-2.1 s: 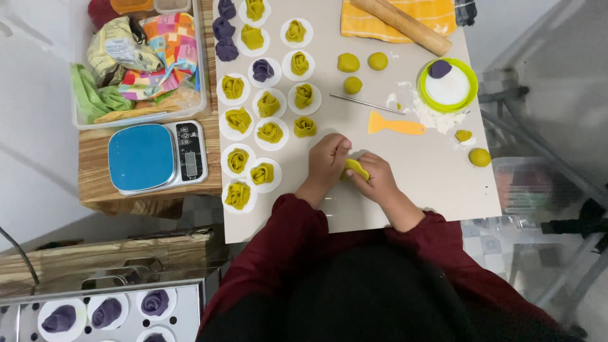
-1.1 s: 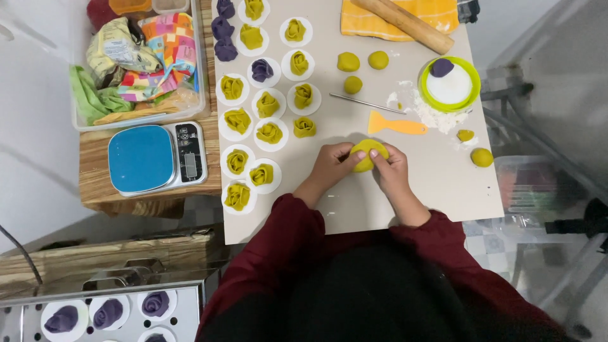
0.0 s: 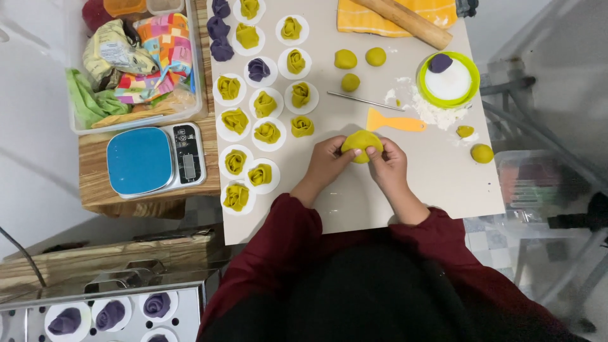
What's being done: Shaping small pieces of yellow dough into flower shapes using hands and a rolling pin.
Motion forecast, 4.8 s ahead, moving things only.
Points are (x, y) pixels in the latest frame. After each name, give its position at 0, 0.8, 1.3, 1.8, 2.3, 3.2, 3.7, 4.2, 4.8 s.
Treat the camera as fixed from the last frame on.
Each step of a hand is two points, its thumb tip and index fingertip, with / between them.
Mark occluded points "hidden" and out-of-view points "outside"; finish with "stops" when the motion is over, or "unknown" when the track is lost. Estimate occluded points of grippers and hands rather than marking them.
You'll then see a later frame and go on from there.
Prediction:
yellow dough disc: (362, 146) (365, 149) (365, 145) (366, 148) (376, 142) (365, 148) (360, 152) (358, 159) (354, 164)
right hand: (369, 146)/(368, 146) (376, 143)/(372, 147) (369, 148)/(373, 153) (366, 148)/(364, 152) (380, 143)/(376, 152) (385, 147)/(370, 155) (381, 149)/(366, 144) (368, 151)/(370, 161) (365, 149)/(361, 163)

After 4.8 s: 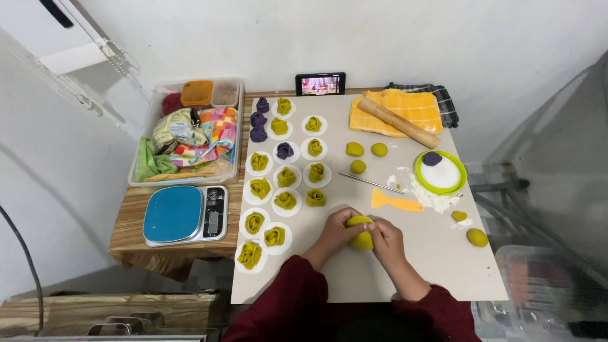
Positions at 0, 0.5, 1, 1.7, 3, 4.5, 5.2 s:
left hand: (366, 224)/(362, 221) (362, 225)/(357, 225) (360, 217)/(360, 223) (363, 222)/(363, 211) (358, 211)/(359, 218) (339, 203)/(351, 212) (359, 224)/(356, 214)
right hand: (370, 220)/(366, 233) (375, 221)/(372, 238) (370, 219)/(364, 226) (371, 219)/(366, 229) (368, 228)/(373, 248) (363, 236)/(367, 247) (368, 218)/(369, 238)

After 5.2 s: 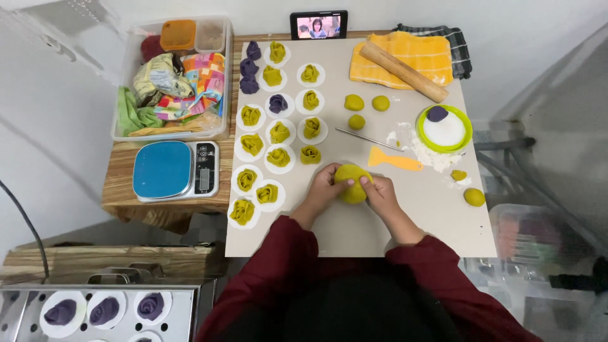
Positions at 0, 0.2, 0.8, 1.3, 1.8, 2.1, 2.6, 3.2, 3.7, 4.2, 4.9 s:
yellow dough disc: (352, 183) (353, 194) (348, 190) (352, 188) (354, 190) (355, 192) (353, 196) (360, 190) (355, 198) stops
left hand: (354, 182)/(351, 172) (354, 190)/(349, 181) (349, 179)/(345, 180) (350, 182)/(346, 172) (346, 178)/(347, 182) (349, 182)/(350, 184) (352, 185)/(354, 179) (351, 186)/(351, 187) (351, 184)/(352, 190) (354, 180)/(355, 188) (357, 184)/(358, 181)

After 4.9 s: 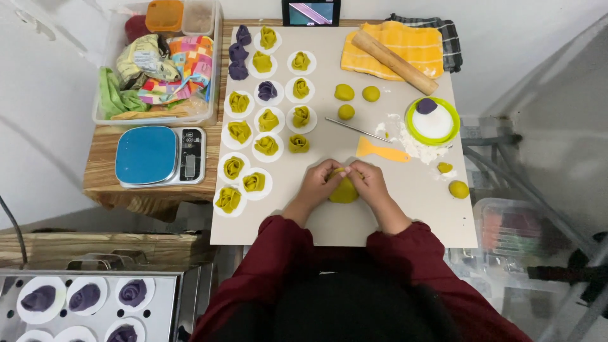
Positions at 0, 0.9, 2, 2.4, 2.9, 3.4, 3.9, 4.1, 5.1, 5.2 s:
left hand: (343, 172)/(344, 170) (340, 168)/(340, 163) (341, 171)/(342, 175) (340, 168)/(337, 175) (340, 171)/(341, 172) (340, 179)/(337, 160) (342, 176)/(341, 164) (342, 175)/(341, 155) (357, 208)/(356, 180) (359, 210)/(356, 180)
right hand: (346, 166)/(347, 176) (346, 171)/(352, 185) (347, 169)/(357, 188) (347, 172)/(360, 189) (351, 168)/(354, 184) (353, 164)/(350, 169) (347, 162)/(346, 167) (346, 166)/(348, 173) (406, 80)/(412, 64) (403, 79)/(412, 63)

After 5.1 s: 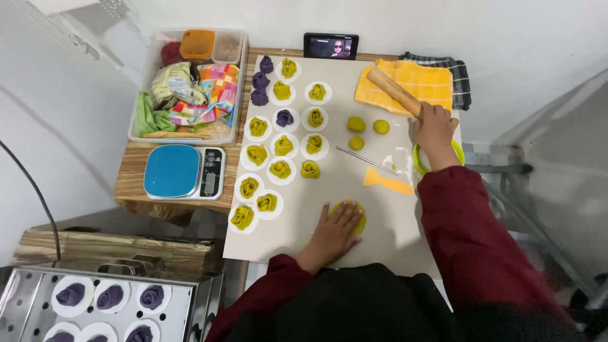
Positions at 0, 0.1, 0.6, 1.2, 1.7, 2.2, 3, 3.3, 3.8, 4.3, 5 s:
wooden rolling pin: (403, 97) (403, 96) (367, 173) (349, 215) (347, 223) (348, 236) (353, 204) (352, 207) (350, 223) (352, 240) (368, 204)
left hand: (361, 238)/(362, 212) (362, 241)/(362, 211) (337, 228)/(327, 203) (333, 203)/(329, 175) (337, 215)/(327, 188) (339, 237)/(326, 210) (336, 176)/(330, 149) (332, 178)/(324, 152) (335, 209)/(323, 184) (336, 239)/(324, 211) (341, 220)/(331, 196)
right hand: (415, 120)/(423, 105) (412, 118)/(422, 104) (394, 182)/(387, 163) (361, 200)/(363, 188) (362, 215)/(363, 196) (359, 241)/(367, 215) (369, 182)/(375, 156) (365, 182)/(373, 162) (366, 216)/(364, 194) (358, 245)/(361, 224) (378, 216)/(387, 204)

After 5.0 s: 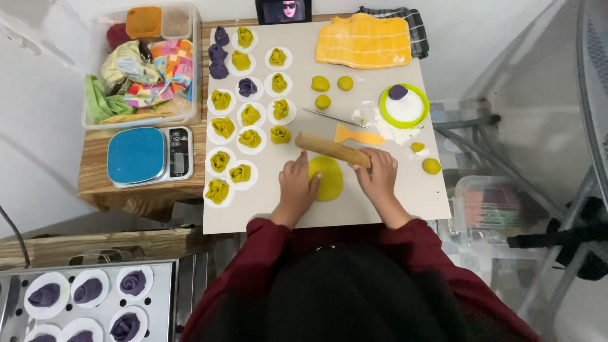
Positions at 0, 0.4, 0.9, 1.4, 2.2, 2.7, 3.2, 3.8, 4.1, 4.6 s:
yellow dough disc: (325, 179) (327, 180) (333, 186) (326, 176) (329, 176) (327, 177) (345, 177) (328, 181) stops
wooden rolling pin: (342, 153) (348, 139) stops
left hand: (318, 174)/(305, 153) (324, 158)/(322, 157) (333, 172)/(337, 167) (313, 179)/(303, 166) (313, 171)/(312, 165) (312, 173)/(300, 160) (344, 175)/(346, 162) (310, 183)/(305, 167) (312, 190)/(309, 174) (323, 201)/(313, 178)
right hand: (354, 164)/(361, 151) (360, 154)/(367, 141) stops

